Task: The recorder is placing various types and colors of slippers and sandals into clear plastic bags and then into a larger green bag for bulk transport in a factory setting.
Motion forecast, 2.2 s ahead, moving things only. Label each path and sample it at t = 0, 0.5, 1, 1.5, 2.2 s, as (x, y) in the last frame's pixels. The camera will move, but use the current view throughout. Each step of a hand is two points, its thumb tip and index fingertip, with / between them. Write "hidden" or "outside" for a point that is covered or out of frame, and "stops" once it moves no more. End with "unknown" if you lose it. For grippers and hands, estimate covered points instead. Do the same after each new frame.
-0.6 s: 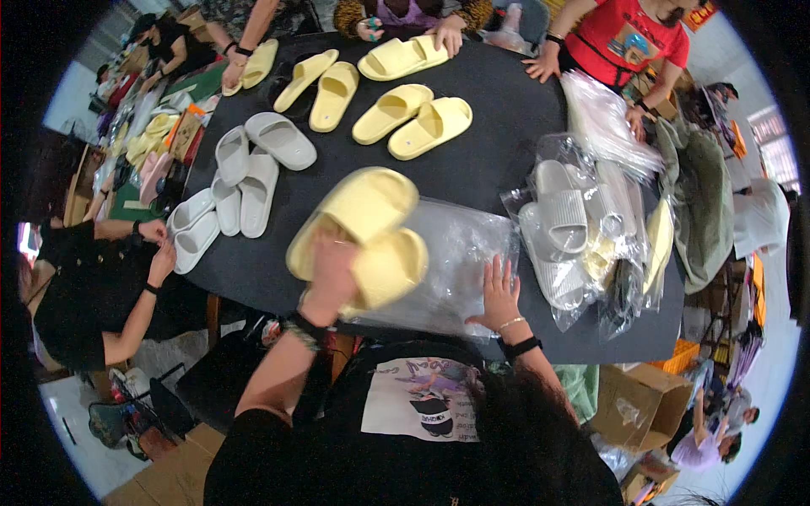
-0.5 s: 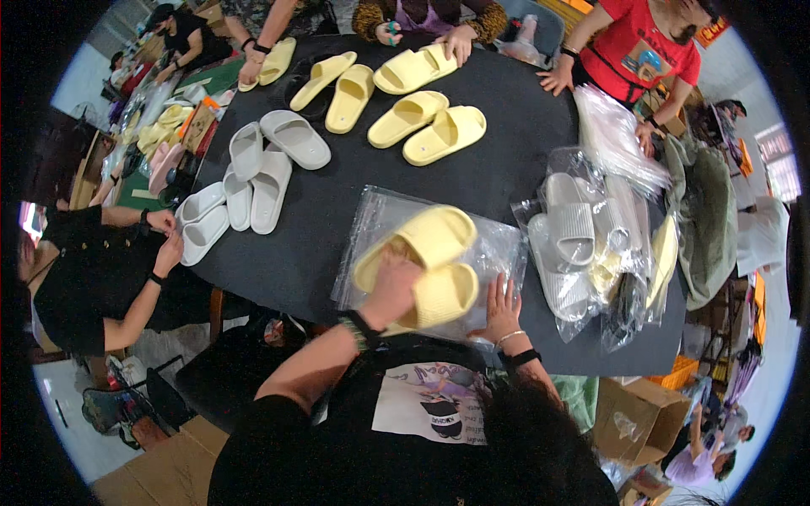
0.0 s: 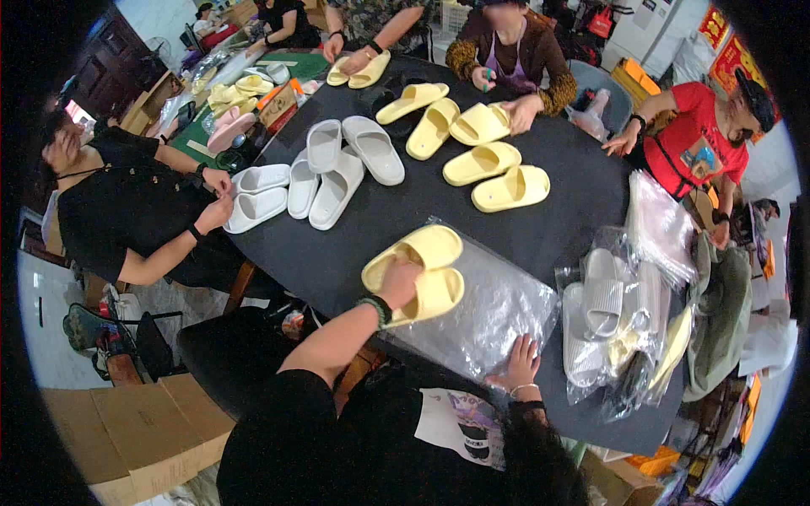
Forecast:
pair of yellow slippers: (415, 275) (342, 155) (346, 171) stops
grey slippers in a clear plastic bag: (594, 315) (594, 315) (594, 315) (592, 307) (557, 309)
left hand: (414, 277)/(420, 275) (337, 172)/(334, 154) (433, 321)/(445, 300) (429, 326)/(440, 306) (434, 262)/(444, 269)
right hand: (487, 383)/(524, 338) (486, 383)/(523, 341) (545, 336)/(564, 315) (613, 326)/(621, 321) (597, 333)/(607, 328)

